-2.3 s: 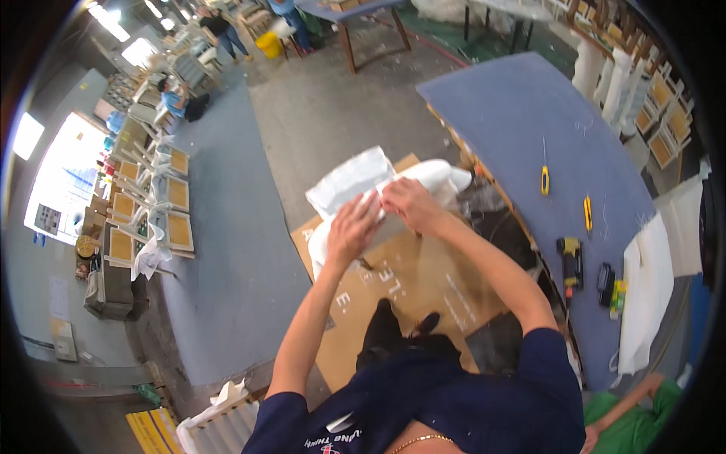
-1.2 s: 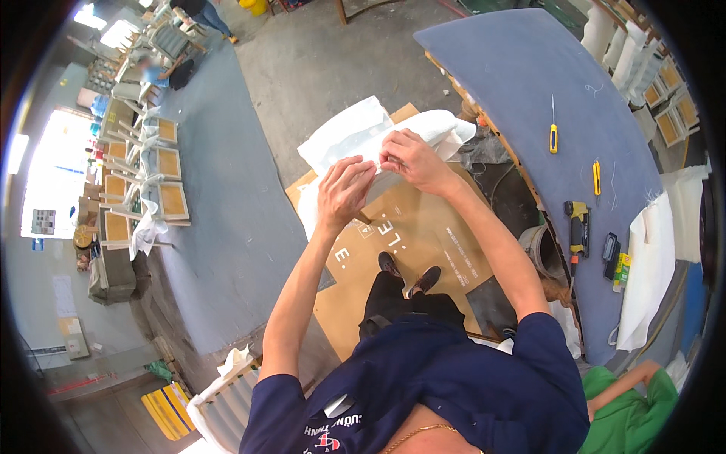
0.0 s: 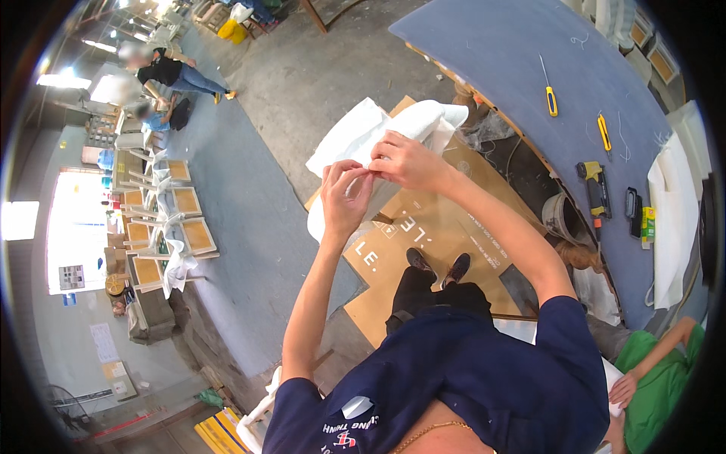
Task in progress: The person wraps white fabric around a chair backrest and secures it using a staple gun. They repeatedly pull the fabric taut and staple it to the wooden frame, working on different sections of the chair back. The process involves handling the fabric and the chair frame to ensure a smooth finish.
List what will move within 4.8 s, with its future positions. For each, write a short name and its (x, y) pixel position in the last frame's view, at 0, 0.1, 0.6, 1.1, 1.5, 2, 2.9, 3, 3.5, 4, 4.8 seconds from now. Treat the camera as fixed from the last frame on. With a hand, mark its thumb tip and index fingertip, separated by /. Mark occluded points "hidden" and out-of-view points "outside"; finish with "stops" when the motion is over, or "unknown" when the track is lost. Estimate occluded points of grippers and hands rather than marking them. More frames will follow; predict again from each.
yellow and black staple gun: (594, 184) (594, 184) (594, 184) (594, 184) (594, 184) (594, 184) (594, 184) (594, 184) (595, 187) (487, 175) (454, 151)
white chair backrest fabric: (382, 150) (383, 149) (381, 146) (377, 153) (392, 137) (388, 136) (387, 127) (390, 121) (394, 128) (374, 145) (379, 139)
left hand: (369, 179)/(368, 172) (370, 179)/(366, 173) (366, 179)/(367, 173) (367, 186)/(360, 150) (382, 165)/(375, 133) (403, 96)/(397, 98) (408, 123)/(408, 95) (407, 123)/(409, 93) (416, 126)/(418, 95) (417, 129)/(415, 99) (410, 134)/(418, 98)
right hand: (376, 177)/(377, 170) (378, 176)/(376, 169) (375, 175)/(376, 169) (427, 135)/(421, 134) (440, 166)/(433, 166) (419, 121)/(404, 130) (411, 129)/(408, 132) (461, 148)/(462, 140) (582, 196)/(596, 180) (473, 183)/(476, 170) (434, 160)/(438, 147)

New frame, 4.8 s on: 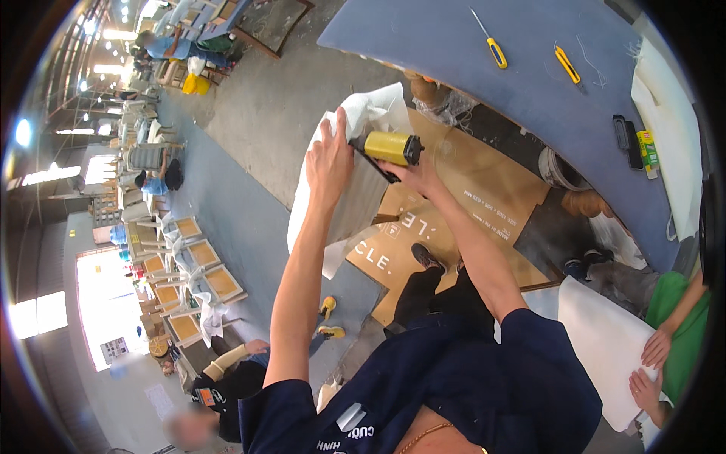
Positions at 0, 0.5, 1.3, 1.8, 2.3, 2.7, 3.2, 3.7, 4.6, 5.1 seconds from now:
yellow and black staple gun: (388, 152) (475, 204) (508, 272) (510, 255) (512, 271) (511, 275) (509, 272) (509, 268) (394, 155) (388, 161)
white chair backrest fabric: (329, 159) (337, 154) (336, 167) (336, 167) (336, 167) (336, 167) (336, 167) (336, 167) (343, 162) (334, 161)
left hand: (347, 148)/(340, 112) (346, 151)/(327, 122) (415, 290)/(406, 291) (419, 291)/(410, 286) (415, 296)/(415, 296) (415, 296)/(417, 296) (413, 288)/(413, 288) (298, 252)/(307, 258) (330, 129)/(338, 123) (345, 156)/(327, 134)
right hand: (379, 165)/(380, 149) (467, 211)/(472, 201) (503, 275)/(518, 271) (501, 257)/(517, 253) (502, 276)/(518, 270) (500, 278)/(512, 271) (499, 275)/(511, 269) (499, 273)/(516, 265) (385, 166)/(393, 157) (378, 172)/(382, 160)

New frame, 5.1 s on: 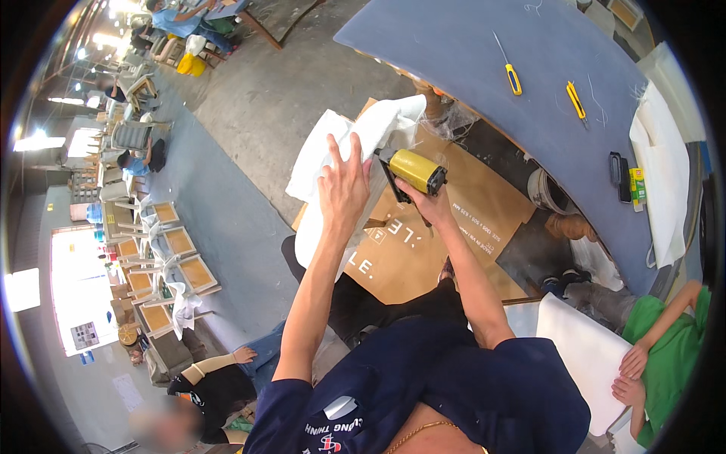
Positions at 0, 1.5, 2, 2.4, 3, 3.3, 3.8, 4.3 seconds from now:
yellow and black staple gun: (413, 174) (407, 190) (403, 194) (397, 202) (490, 260) (487, 252) (462, 237) (465, 238)
left hand: (367, 162)/(352, 136) (335, 162)/(338, 152) (356, 184)/(346, 154) (354, 191)/(349, 153) (354, 198)/(333, 170) (354, 168)/(337, 156) (337, 164)/(343, 162) (334, 167)/(343, 165)
right hand: (398, 182)/(401, 170) (389, 200)/(393, 192) (387, 204)/(390, 196) (382, 214)/(386, 207) (478, 268)/(496, 254) (481, 263)/(493, 256) (460, 254)/(476, 242) (457, 254)/(471, 245)

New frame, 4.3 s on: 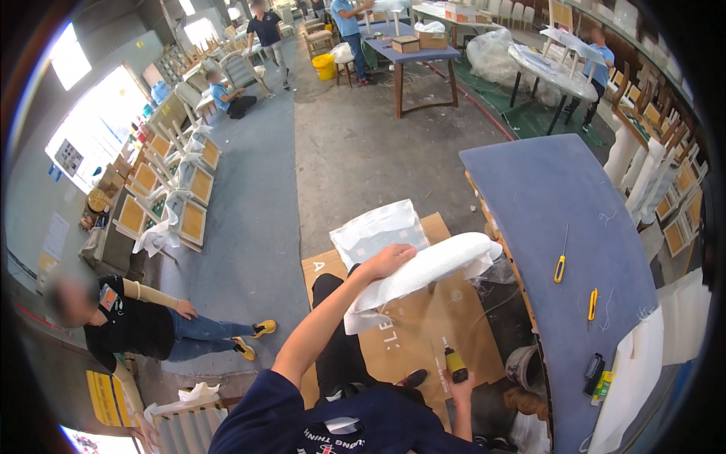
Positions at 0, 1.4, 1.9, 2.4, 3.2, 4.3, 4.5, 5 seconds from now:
yellow and black staple gun: (455, 363) (469, 305) (468, 304) (459, 308) (458, 307) (442, 312) (445, 310) (439, 313)
white chair backrest fabric: (416, 269) (436, 260) (437, 261) (433, 263) (431, 261) (429, 265) (433, 261) (436, 263)
left hand: (413, 251)/(415, 254) (424, 282)/(428, 254) (420, 284)/(438, 259) (414, 285)/(434, 258) (412, 289)/(424, 261) (400, 270)/(402, 257) (399, 290)/(408, 260) (395, 297)/(416, 271)
right hand: (442, 372)/(456, 371) (434, 316)/(437, 314) (429, 316)/(432, 313) (426, 319)/(429, 314) (424, 320)/(427, 315) (415, 324)/(420, 318) (414, 322)/(419, 316) (409, 327)/(415, 316)

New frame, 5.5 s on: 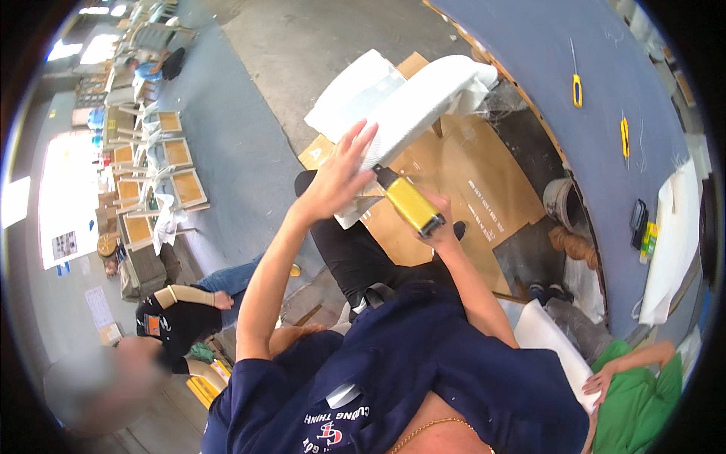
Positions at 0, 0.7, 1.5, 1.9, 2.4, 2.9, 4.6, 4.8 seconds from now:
yellow and black staple gun: (410, 202) (409, 207) (421, 213) (581, 169) (604, 165) (606, 171) stops
white chair backrest fabric: (408, 111) (404, 116) (404, 111) (399, 111) (401, 120) (390, 125) (395, 114) (408, 106)
left hand: (362, 160)/(372, 126) (361, 177)/(361, 138) (352, 185)/(342, 151) (363, 180)/(349, 149) (357, 177)/(343, 152) (359, 175)/(348, 149) (387, 138)/(387, 96) (404, 120)/(409, 81)
right hand: (399, 207)/(403, 191) (396, 213)/(401, 194) (416, 230)/(422, 207) (571, 179)/(586, 173) (591, 183)/(608, 165) (465, 85)/(472, 59) (416, 61)/(426, 70) (414, 59)/(426, 67)

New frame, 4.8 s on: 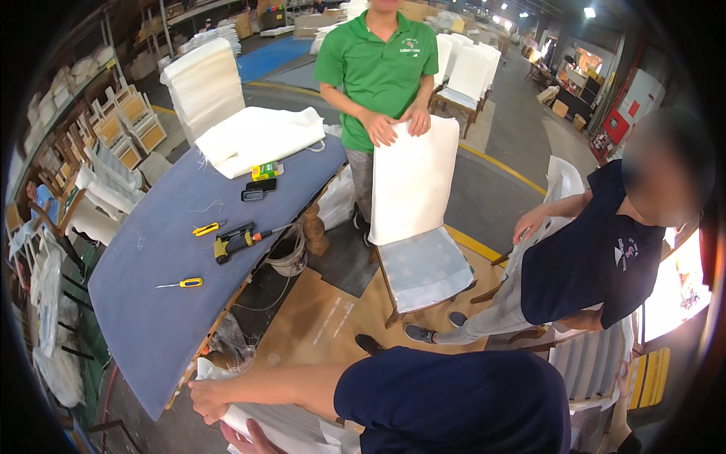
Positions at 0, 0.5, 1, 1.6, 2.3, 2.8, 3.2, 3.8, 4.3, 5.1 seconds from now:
yellow and black staple gun: (235, 242) (235, 242) (235, 242) (235, 242) (235, 242) (235, 242) (235, 242) (235, 242) (229, 245) (340, 346)
white chair backrest fabric: (247, 420) (257, 422) (268, 424) (268, 425) (274, 435) (271, 431) (272, 432) (264, 421) (267, 426) (263, 419)
left hand: (251, 423)/(226, 422) (294, 435)/(261, 445) (339, 446)/outside (339, 447)/outside (348, 440)/(338, 442) (351, 436)/(342, 438) (346, 441)/(337, 445) (342, 444)/outside (350, 453)/outside (341, 451)/outside
right hand: (212, 419)/(216, 410) (208, 411)/(213, 403) (204, 398)/(207, 394) (324, 441)/(328, 435) (320, 431)/(331, 435) (308, 429)/(327, 430) (311, 428)/(332, 430) (318, 433)/(332, 430) (242, 260)/(231, 247) (350, 354)/(344, 343)

